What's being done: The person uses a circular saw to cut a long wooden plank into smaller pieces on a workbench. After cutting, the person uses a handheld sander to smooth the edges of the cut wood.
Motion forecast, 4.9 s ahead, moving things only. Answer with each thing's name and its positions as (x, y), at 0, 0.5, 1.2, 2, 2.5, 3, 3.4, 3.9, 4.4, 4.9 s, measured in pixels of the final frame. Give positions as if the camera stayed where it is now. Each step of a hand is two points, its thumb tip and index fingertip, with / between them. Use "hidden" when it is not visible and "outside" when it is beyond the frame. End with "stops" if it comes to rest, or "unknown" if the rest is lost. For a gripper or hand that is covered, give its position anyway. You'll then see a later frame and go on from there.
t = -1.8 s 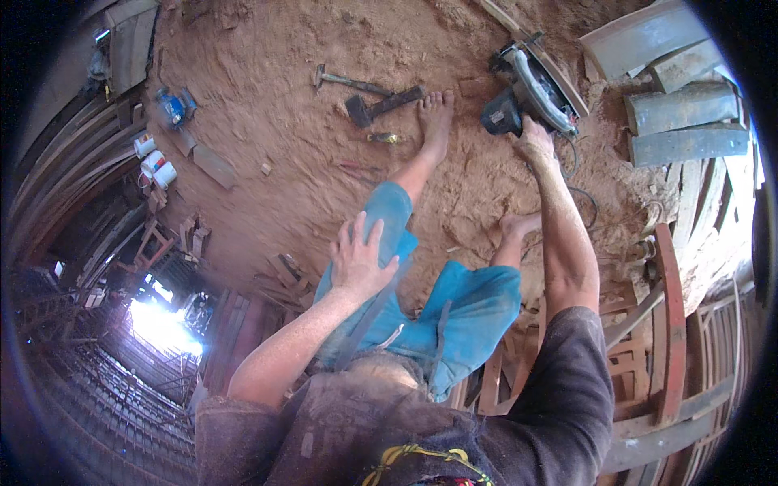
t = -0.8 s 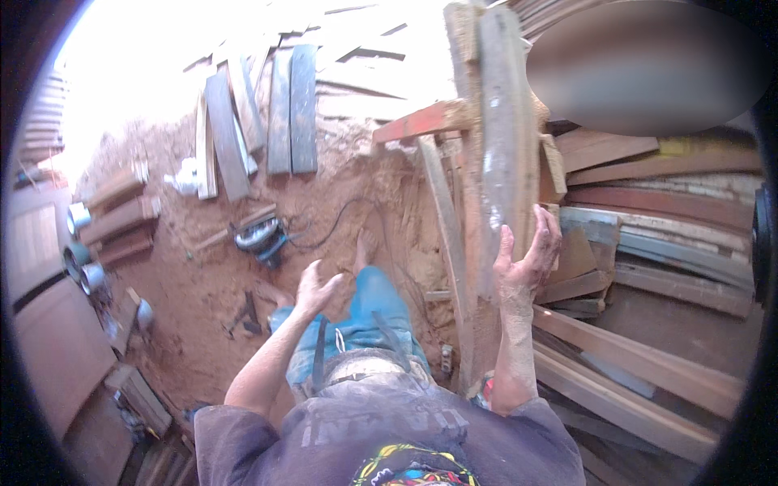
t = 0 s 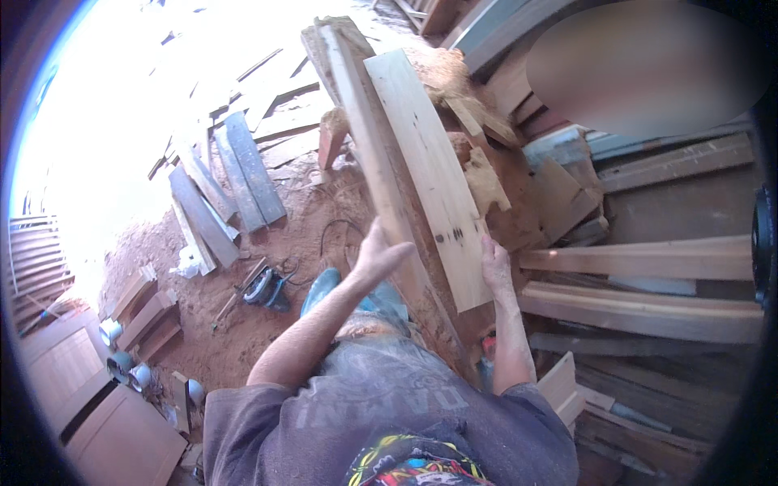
pale knotty wooden plank: (432, 170) (442, 229) (410, 195) (411, 195) (403, 181) stops
pale knotty wooden plank: (368, 140) (360, 194) (479, 282) stops
red electric hand planer: (489, 358) (489, 358) (489, 358) (489, 358) (493, 359) (470, 327) (449, 267) (414, 179) (370, 72) (438, 155)
left hand: (407, 245)/(389, 219) (386, 258)/(382, 240) (389, 277)/(381, 275) (440, 297)/(432, 278) (420, 279)/(429, 241) (390, 232)/(381, 201) (408, 278)/(395, 232) (431, 284)/(401, 241) (443, 301)/(407, 259) (440, 286)/(403, 248)
right hand: (485, 235)/(481, 247) (462, 306)/(458, 315) (457, 284)/(481, 261) (460, 320)/(486, 292) (503, 374)/(501, 378) (488, 344)/(481, 343) (467, 270)/(465, 289) (428, 158)/(431, 184) (367, 25)/(367, 45) (485, 133)/(466, 160)

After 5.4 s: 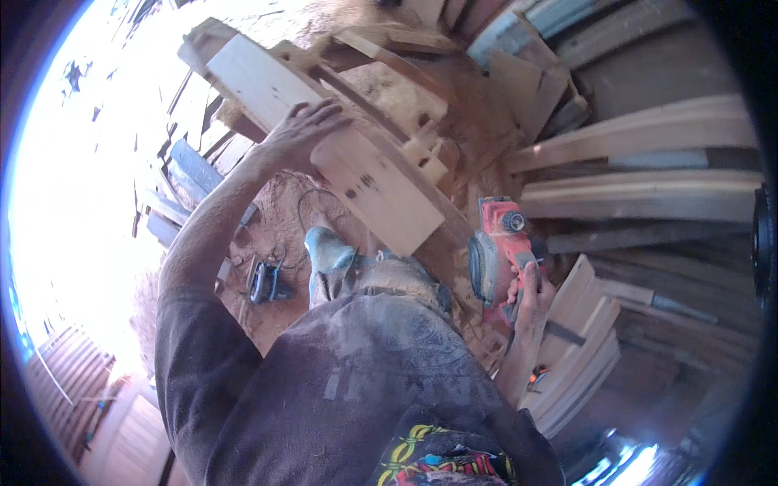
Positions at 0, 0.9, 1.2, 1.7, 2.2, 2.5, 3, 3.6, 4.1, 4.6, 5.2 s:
pale knotty wooden plank: (326, 136) (337, 155) (341, 173) (323, 137) (302, 85) (315, 68) (269, 91) (285, 116) (345, 154) (318, 130) (321, 125)
red electric hand planer: (504, 255) (487, 256) (487, 255) (484, 252) (482, 253) (483, 254) (481, 253) (484, 253) (493, 258) stops
left hand: (314, 181)/(350, 116) (373, 248)/(366, 238) (378, 260)/(372, 249) (307, 250)/(341, 194) (319, 228)/(332, 162) (348, 199)/(353, 125) (295, 218)/(296, 152) (275, 204)/(306, 186) (417, 265)/(392, 250) (409, 232)/(403, 184) (568, 387)/(619, 347)
right hand: (530, 262)/(514, 270) (497, 255)/(495, 269) (492, 252)/(494, 266) (487, 248)/(485, 255) (485, 245)/(482, 248) (485, 246)/(484, 253) (483, 247)/(479, 242) (483, 249)/(480, 247) (496, 260)/(491, 262) (492, 262)/(491, 254) (528, 324)/(544, 331)

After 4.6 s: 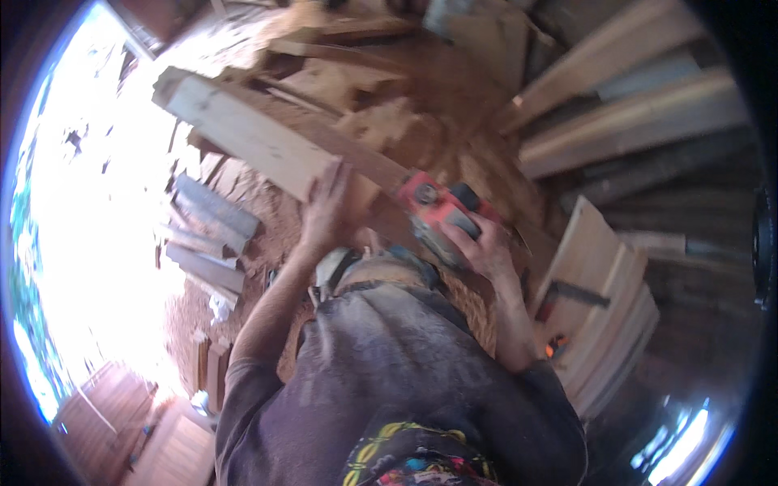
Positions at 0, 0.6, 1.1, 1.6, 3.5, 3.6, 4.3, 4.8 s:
pale knotty wooden plank: (261, 139) (266, 133) (266, 133) (266, 133) (266, 133) (266, 133) (266, 133) (229, 119)
red electric hand planer: (442, 216) (447, 215) (447, 215) (447, 215) (290, 172) (281, 167) (363, 163) (475, 225)
metal try square: (574, 294) (573, 294) (523, 259) (379, 174) (259, 269) (255, 266) (181, 207) (176, 157)
left hand: (365, 213)/(344, 166) (476, 381)/(546, 313) (446, 456)/(511, 461) (389, 238)/(383, 187) (254, 275)/(261, 279) (252, 275)/(259, 279) (174, 241)/(186, 228) (258, 177)/(264, 136)
right hand: (448, 225)/(454, 218) (538, 296)/(559, 301) (566, 258)/(574, 266) (376, 246)/(384, 207) (293, 156)/(315, 178) (283, 151)/(305, 173) (390, 141)/(393, 171) (492, 224)/(484, 235)

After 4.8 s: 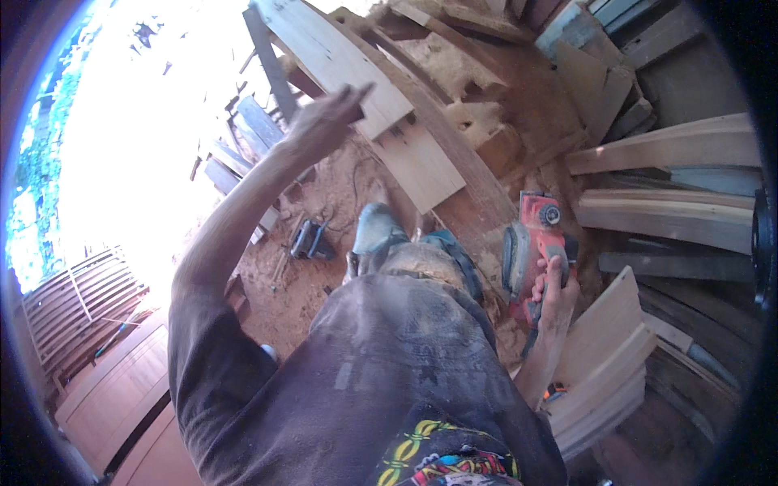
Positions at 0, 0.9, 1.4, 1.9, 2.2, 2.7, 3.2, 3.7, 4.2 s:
pale knotty wooden plank: (333, 58) (386, 122) stops
red electric hand planer: (539, 252) (533, 260) (527, 254) (476, 249) (457, 226) (401, 146) (526, 238) (523, 271) (503, 256)
metal try square: (275, 73) (412, 148) (455, 177) (289, 68) (286, 74) (280, 83) (275, 92) (443, 183) (398, 128)
left hand: (346, 126)/(368, 88) (379, 175)/(386, 144) (398, 206)/(404, 194) (318, 101)/(328, 78) (322, 111)/(338, 72) (328, 113)/(343, 76) (265, 115)/(261, 92) (401, 204)/(407, 184) (355, 148)/(361, 131)
right hand: (555, 257)/(542, 264) (539, 265)/(528, 265) (531, 263)/(520, 263) (480, 274)/(482, 272) (460, 251)/(463, 251) (396, 141)/(412, 162) (546, 246)/(528, 257) (536, 275)/(519, 281) (514, 268)/(503, 267)

